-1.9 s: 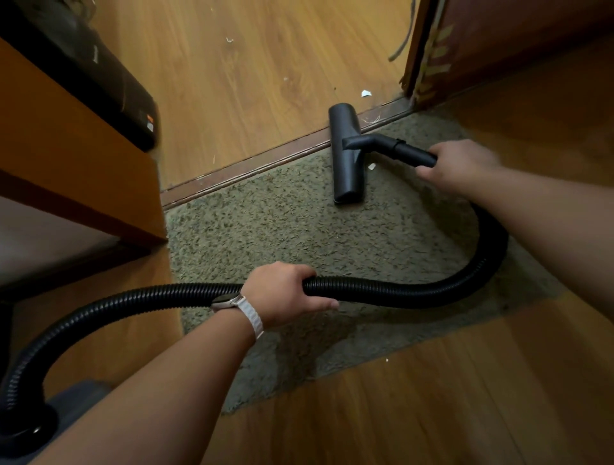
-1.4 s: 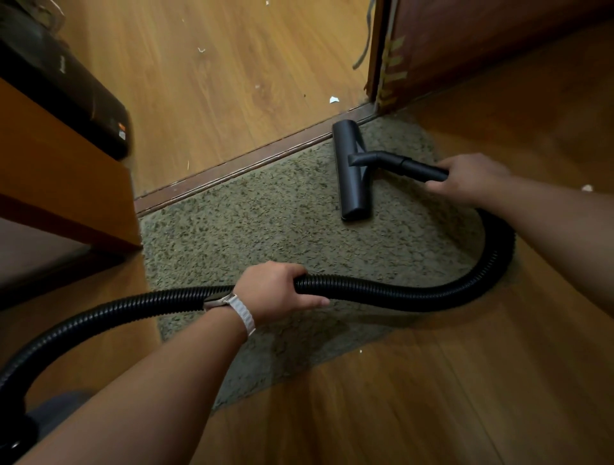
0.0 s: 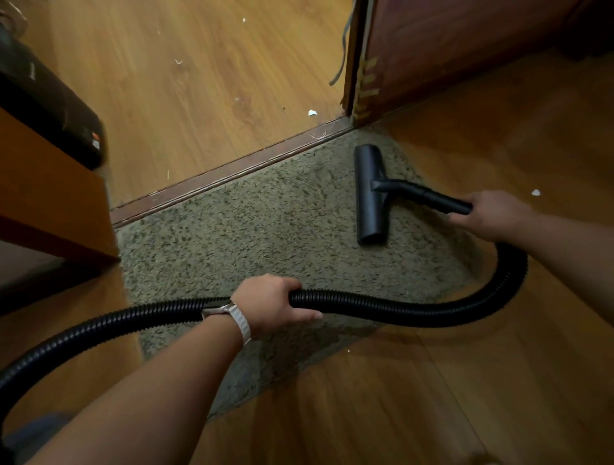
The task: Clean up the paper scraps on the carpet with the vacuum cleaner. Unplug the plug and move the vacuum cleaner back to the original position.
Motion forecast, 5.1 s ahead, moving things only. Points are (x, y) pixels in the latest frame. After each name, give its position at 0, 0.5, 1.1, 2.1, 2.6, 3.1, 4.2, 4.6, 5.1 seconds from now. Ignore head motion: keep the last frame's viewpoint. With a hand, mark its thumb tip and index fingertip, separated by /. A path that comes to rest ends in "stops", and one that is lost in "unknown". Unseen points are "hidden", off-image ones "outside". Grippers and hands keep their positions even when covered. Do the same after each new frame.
black vacuum hose with floor nozzle: (374, 309) (346, 344) (339, 332) (282, 334) stops
left hand: (322, 313)/(294, 299) (307, 340)/(285, 316) (298, 329)/(275, 309) (193, 331)/(183, 294) outside outside outside outside outside
right hand: (447, 216)/(455, 214) (374, 256)/(378, 250) (388, 249)/(393, 240) (246, 252)/(237, 220) outside outside outside outside outside

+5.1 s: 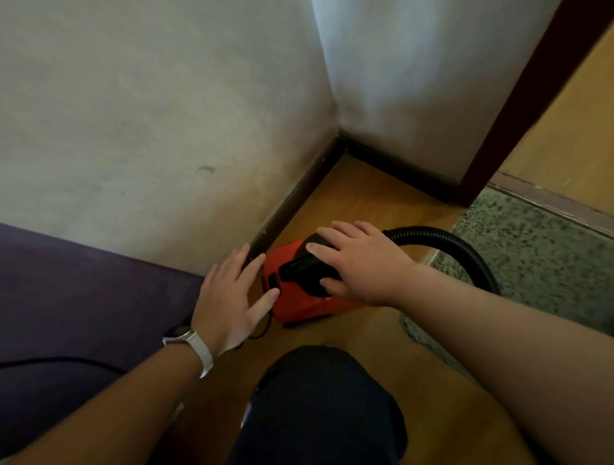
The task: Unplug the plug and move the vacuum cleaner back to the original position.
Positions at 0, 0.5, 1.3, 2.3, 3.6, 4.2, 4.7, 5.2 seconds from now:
black power cord with plug: (62, 361) (62, 361) (62, 361) outside (285, 156) (297, 221) (307, 255) (331, 255)
left hand: (274, 288)/(262, 253) (63, 384)/(88, 315) outside outside outside/(229, 102) (257, 190)/(262, 209) (284, 245)/(281, 249) (324, 256)/(305, 236)
right hand: (318, 279)/(307, 241) (208, 326)/(207, 224) outside outside (359, 107)/(389, 94) (298, 184)/(309, 171) (344, 239)/(339, 251) (313, 176)/(309, 175)

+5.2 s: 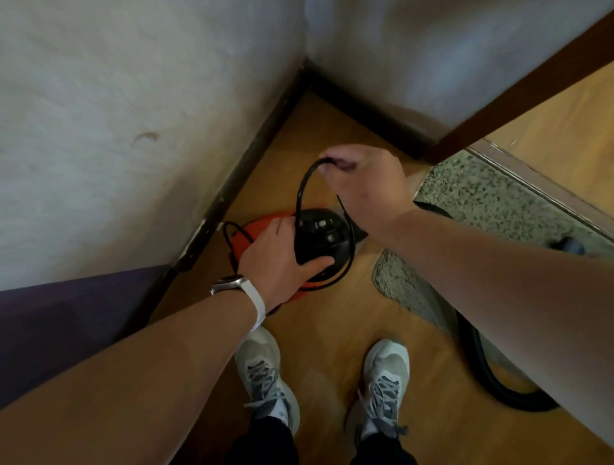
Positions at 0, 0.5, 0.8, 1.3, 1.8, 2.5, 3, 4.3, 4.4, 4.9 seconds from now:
red and black canister vacuum cleaner: (307, 247) (307, 247) (307, 247) (307, 247) (317, 241) (319, 249) (324, 255) hidden hidden hidden
black vacuum hose with floor nozzle: (470, 345) (470, 345) (470, 345) (470, 345) (480, 314) (454, 321) (439, 334) hidden hidden hidden
black power cord with plug: (317, 232) (329, 201) (327, 184) (348, 186) (329, 226) (326, 238) (326, 241) hidden hidden hidden
left hand: (332, 254)/(300, 225) (377, 238)/(322, 213) (331, 204)/(318, 198) (338, 200)/(337, 211) (334, 249)/(313, 231) (323, 258)/(319, 248) (321, 258)/(318, 252) unknown
right hand: (324, 160)/(315, 156) (302, 159)/(298, 155) (319, 140)/(325, 144) (378, 134)/(382, 140) (419, 222)/(423, 190) (434, 264)/(443, 245) (426, 285)/(435, 272) unknown

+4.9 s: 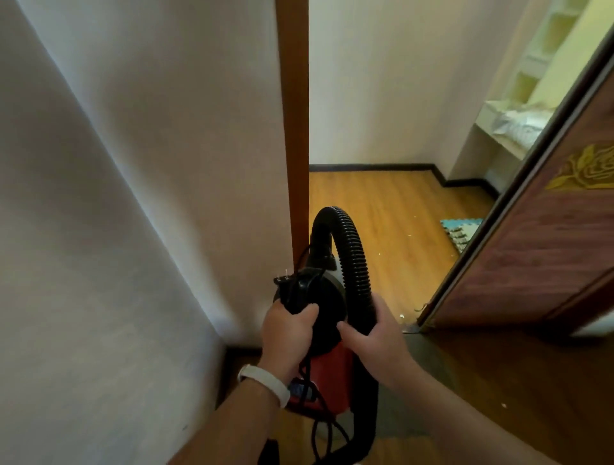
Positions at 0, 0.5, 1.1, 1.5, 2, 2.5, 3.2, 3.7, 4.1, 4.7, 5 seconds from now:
red and black canister vacuum cleaner: (319, 336) (312, 339) (438, 324) outside outside outside outside outside outside outside hidden
black vacuum hose with floor nozzle: (359, 288) (420, 309) outside outside outside outside outside outside outside hidden hidden
black power cord with plug: (285, 285) (284, 263) (423, 258) (600, 246) outside outside outside outside outside outside hidden
left hand: (313, 304)/(311, 302) (312, 294)/(310, 297) (439, 289)/(436, 286) outside/(612, 283) outside outside outside outside outside outside unknown
right hand: (333, 324)/(341, 300) (379, 384)/(396, 393) (603, 301)/outside outside outside outside outside outside outside unknown

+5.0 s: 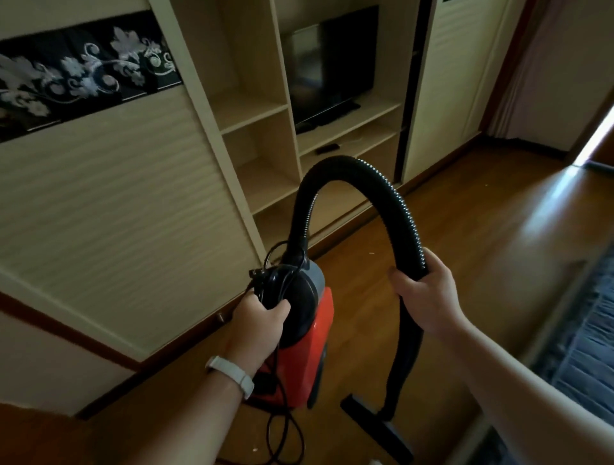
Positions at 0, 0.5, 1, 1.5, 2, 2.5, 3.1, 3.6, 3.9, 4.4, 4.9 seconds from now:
red and black canister vacuum cleaner: (293, 331) (338, 217) (355, 156) (408, 132) (445, 102) (464, 87) (518, 77) (592, 61) outside outside outside
black vacuum hose with floor nozzle: (406, 240) (429, 153) (448, 114) (493, 95) (530, 62) (543, 51) (600, 37) outside outside outside outside
black power cord with plug: (259, 280) (320, 179) (356, 126) (409, 104) (444, 76) (470, 70) (525, 58) (599, 40) outside outside outside
left hand: (285, 304)/(278, 312) (333, 201)/(326, 202) (361, 144)/(359, 143) (411, 122)/(408, 121) (446, 92)/(444, 91) (471, 80)/(472, 78) (526, 68)/(526, 67) (598, 53)/(597, 51) outside outside outside
right hand: (391, 275)/(400, 270) (413, 182)/(420, 176) (427, 140)/(433, 138) (473, 111)/(479, 112) (510, 80)/(517, 80) (528, 64)/(532, 60) (582, 46)/(585, 50) outside outside outside outside

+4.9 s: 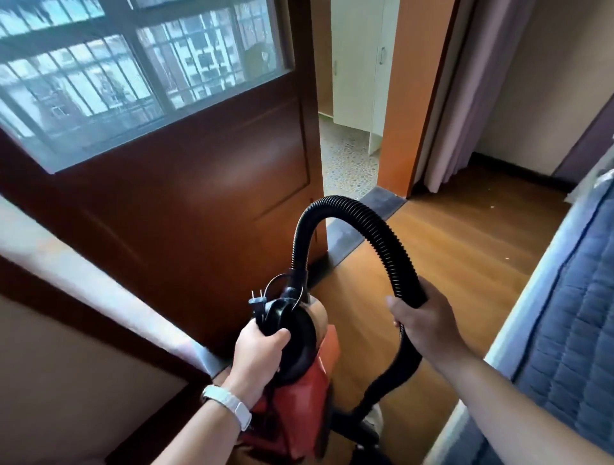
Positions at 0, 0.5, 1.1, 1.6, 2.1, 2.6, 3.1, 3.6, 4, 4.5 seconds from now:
red and black canister vacuum cleaner: (291, 372) (350, 227) (391, 158) (436, 125) (503, 98) (537, 85) (554, 71) (562, 76) (572, 86) (551, 124)
black vacuum hose with floor nozzle: (398, 264) (457, 155) (489, 107) (539, 89) (612, 61) outside outside outside outside (612, 90)
black power cord with plug: (258, 306) (328, 184) (388, 132) (437, 100) (504, 76) (538, 65) (558, 60) (566, 64) (568, 76) (546, 120)
left hand: (284, 333)/(283, 328) (348, 206)/(348, 199) (398, 146)/(398, 146) (442, 115)/(443, 113) (510, 89)/(513, 84) (543, 75)/(544, 73) (562, 68)/(563, 66) (571, 70)/(568, 71) (576, 81)/(571, 83) (553, 124)/(551, 124)
right hand: (389, 301)/(402, 307) (446, 181)/(455, 187) (475, 129)/(480, 129) (519, 107)/(523, 106) (590, 74)/(595, 78) outside outside outside outside (606, 97)/(611, 93)

